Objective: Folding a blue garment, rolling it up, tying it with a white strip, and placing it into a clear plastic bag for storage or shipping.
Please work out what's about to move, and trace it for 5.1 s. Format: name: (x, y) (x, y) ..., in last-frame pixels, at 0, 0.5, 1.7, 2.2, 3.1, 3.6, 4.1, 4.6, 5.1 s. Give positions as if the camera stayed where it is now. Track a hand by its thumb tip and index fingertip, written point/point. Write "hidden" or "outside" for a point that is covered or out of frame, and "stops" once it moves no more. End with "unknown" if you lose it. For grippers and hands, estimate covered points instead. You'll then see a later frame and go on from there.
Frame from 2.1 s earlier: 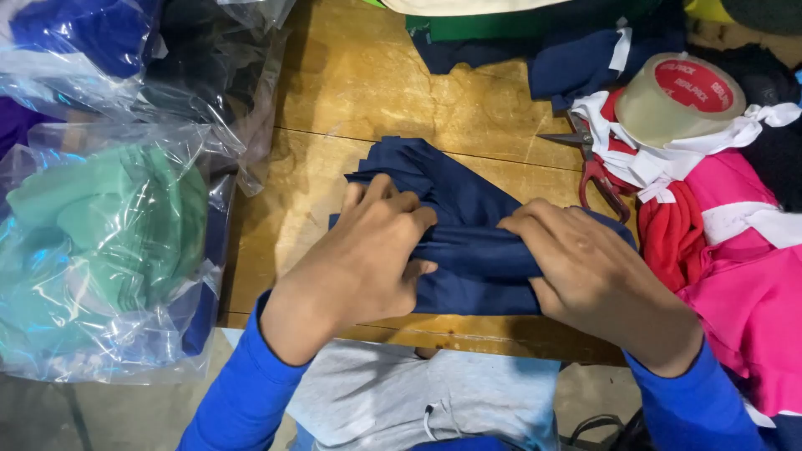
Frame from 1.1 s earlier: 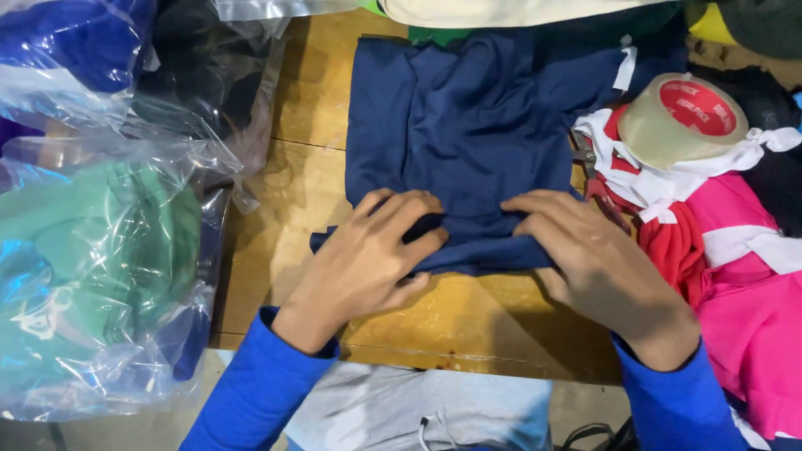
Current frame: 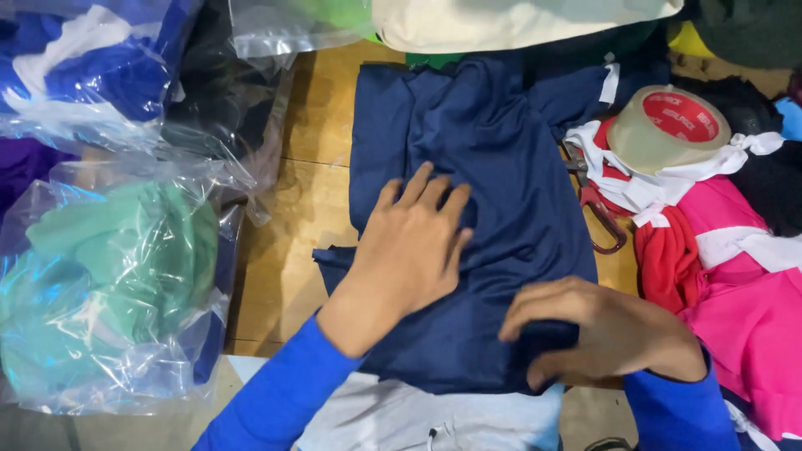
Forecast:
navy blue garment: (470, 225) (451, 218) (433, 204) (426, 193) (422, 183) (424, 182) (424, 171) (423, 175) (419, 177)
left hand: (467, 226)/(471, 185) (441, 155)/(456, 100) (403, 135)/(441, 105) (441, 137)/(454, 90) (428, 329)/(454, 288) (388, 341)/(417, 306) (409, 336)/(406, 300) (394, 319)/(376, 315) (365, 280)/(353, 265)
right hand: (523, 375)/(504, 335) (470, 254)/(475, 176) (510, 323)/(500, 304) (501, 286)/(492, 263) (516, 326)/(502, 292) (542, 290)/(516, 281) (548, 265)/(527, 254) (535, 284)/(543, 261) (530, 244)/(537, 232)

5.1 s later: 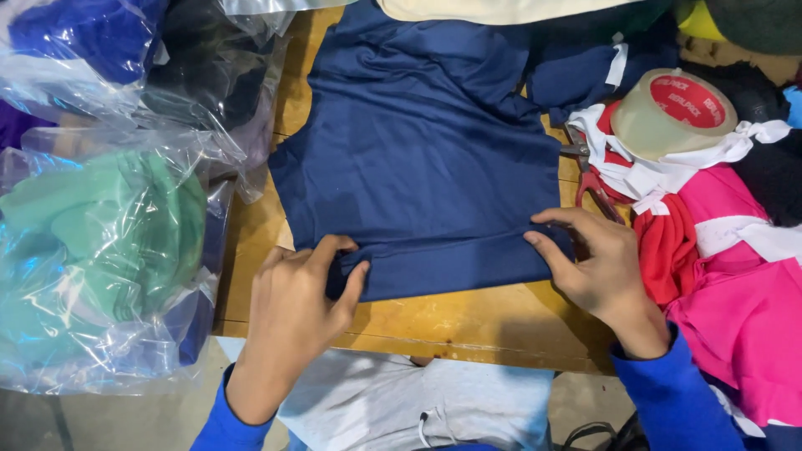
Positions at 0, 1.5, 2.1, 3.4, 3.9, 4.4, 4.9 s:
navy blue garment: (420, 163) (424, 165) (422, 160) (441, 176) (439, 180) (447, 189) (445, 186)
left hand: (363, 266)/(350, 251) (368, 256)/(365, 241) (386, 285)/(386, 262) (379, 262)/(406, 232) (417, 289)/(411, 236) (403, 229)/(388, 198) (404, 245)/(400, 219)
right hand: (531, 235)/(538, 222) (521, 242)/(516, 226) (511, 259)/(502, 241) (531, 245)/(521, 236) (502, 282)/(511, 248) (527, 224)/(530, 210) (522, 249)/(520, 221)

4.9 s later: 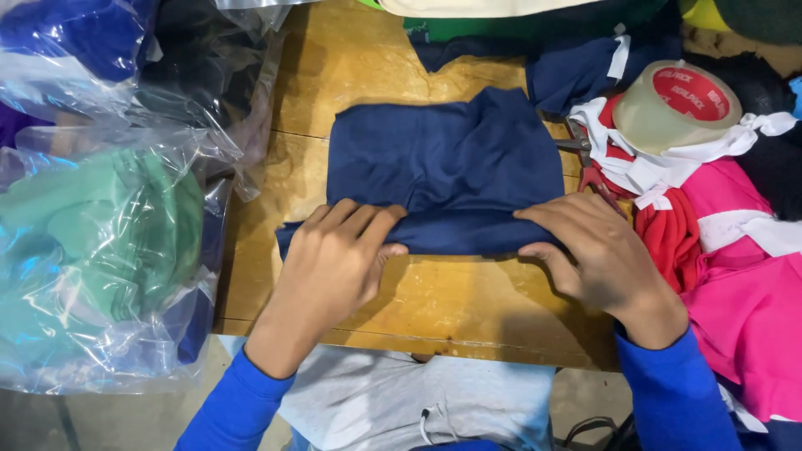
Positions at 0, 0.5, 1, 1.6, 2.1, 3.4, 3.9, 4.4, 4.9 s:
navy blue garment: (445, 182) (448, 199) (458, 176) (448, 165) (500, 124) (457, 135) (421, 150) (444, 168) (466, 205)
white fabric strip: (630, 165) (630, 165) (630, 165) (630, 165) (630, 165) (630, 165) (630, 165) (592, 98) (615, 183)
left hand: (403, 243)/(399, 216) (436, 242)/(416, 202) (424, 167)/(407, 153) (403, 106)/(408, 88) (493, 138)/(484, 158) (450, 158)/(443, 90) (418, 122)/(424, 93) (453, 162)/(471, 117) (461, 198)/(461, 132)
right hand: (523, 245)/(521, 217) (509, 243)/(532, 210) (529, 182)/(533, 160) (456, 203)/(458, 139) (487, 129)/(493, 139) (489, 191)/(496, 143) (586, 116)/(609, 95) (595, 102)/(595, 100) (504, 169)/(493, 169)

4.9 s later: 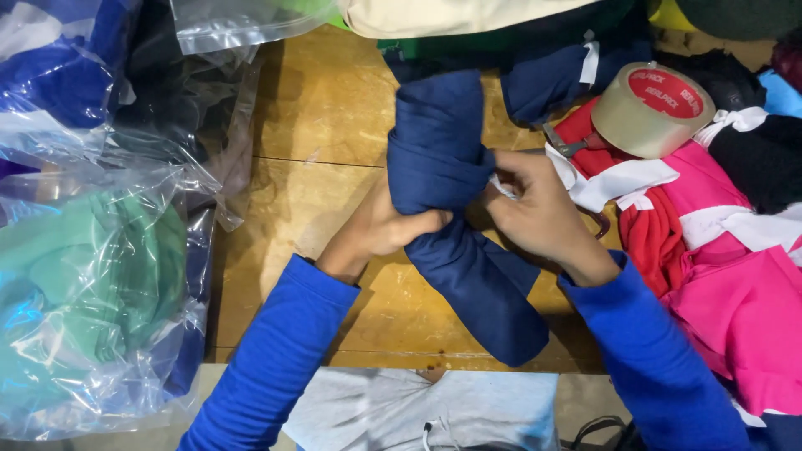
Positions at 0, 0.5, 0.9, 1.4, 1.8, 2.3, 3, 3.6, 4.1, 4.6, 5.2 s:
navy blue garment: (445, 219) (444, 210) (438, 205) (442, 199) (458, 201) (476, 193) (476, 181) (482, 177) (477, 182) (482, 178) (481, 189)
white fabric strip: (586, 190) (585, 193) (570, 207) (557, 210) (558, 213) (576, 207) (567, 206) (576, 205) (569, 205) (571, 208) (422, 182)
left hand: (439, 213)/(435, 147) (445, 195)/(436, 127) (443, 180)/(424, 136) (457, 184)/(437, 142) (461, 178)/(441, 156) (438, 180)/(400, 214) (431, 157)/(431, 161) (431, 172)/(447, 167) (435, 205)/(460, 156) (426, 191)/(449, 147) (394, 154)/(425, 147)
right hand: (478, 182)/(468, 183) (477, 188)/(493, 195) (428, 249)/(461, 200) (426, 244)/(460, 211) (438, 203)/(461, 224) (464, 161)/(483, 202) (463, 164)/(477, 199) (475, 149)/(487, 176) (464, 174)/(468, 162) (469, 171)/(476, 148) (479, 176)/(493, 152)

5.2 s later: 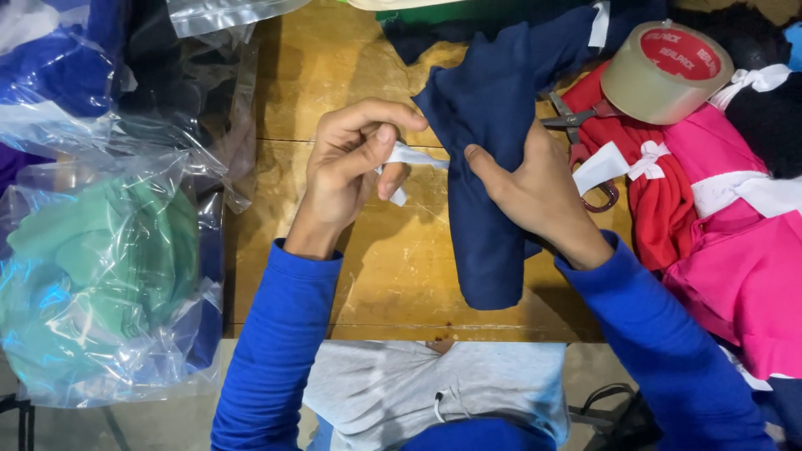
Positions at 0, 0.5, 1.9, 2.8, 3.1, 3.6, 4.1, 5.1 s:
navy blue garment: (482, 163) (477, 171) (467, 180) stops
white fabric strip: (420, 158) (388, 142) (455, 146) (455, 141) (475, 144) (449, 139) (454, 132) (431, 155)
left hand: (390, 131)/(422, 122) (371, 133)/(397, 81) (461, 160)/(470, 148) (459, 147)/(442, 155) (443, 145)/(451, 147) (445, 157)/(446, 129) (439, 144)/(409, 54) (438, 136)/(396, 66)
right hand: (479, 149)/(494, 124) (458, 165)/(475, 123) (489, 190)/(508, 95) (476, 134)/(476, 126) (520, 112)/(502, 106) (479, 159)/(469, 97) (465, 150)/(491, 180) (483, 152)/(486, 197)

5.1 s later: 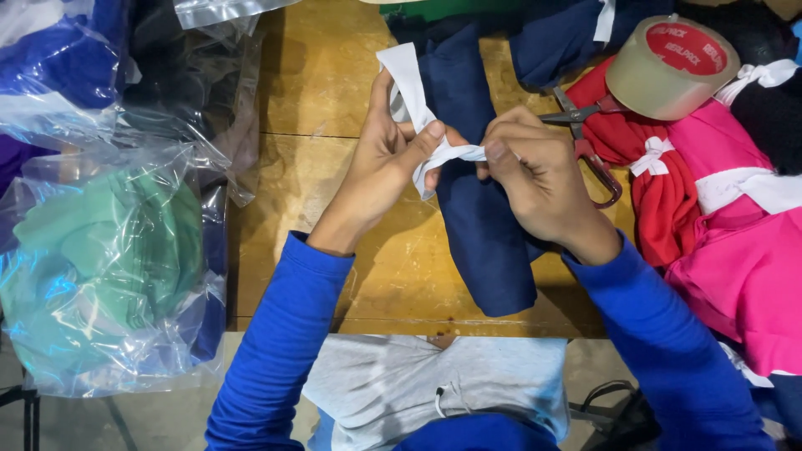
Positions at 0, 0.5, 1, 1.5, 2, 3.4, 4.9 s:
white fabric strip: (436, 148) (455, 142) (489, 138) (487, 146) (474, 120) (466, 120) (477, 103)
left hand: (444, 129)/(401, 58) (438, 117)/(388, 51) (399, 98)/(409, 49) (407, 110)/(401, 43) (466, 165)/(458, 96) (433, 158)/(435, 50) (369, 145)/(386, 62)
right hand: (489, 145)/(491, 191) (531, 109)/(494, 99) (609, 65)/(552, 111) (614, 57)/(563, 112) (527, 135)/(556, 132) (514, 121)/(492, 82) (567, 118)/(571, 61)

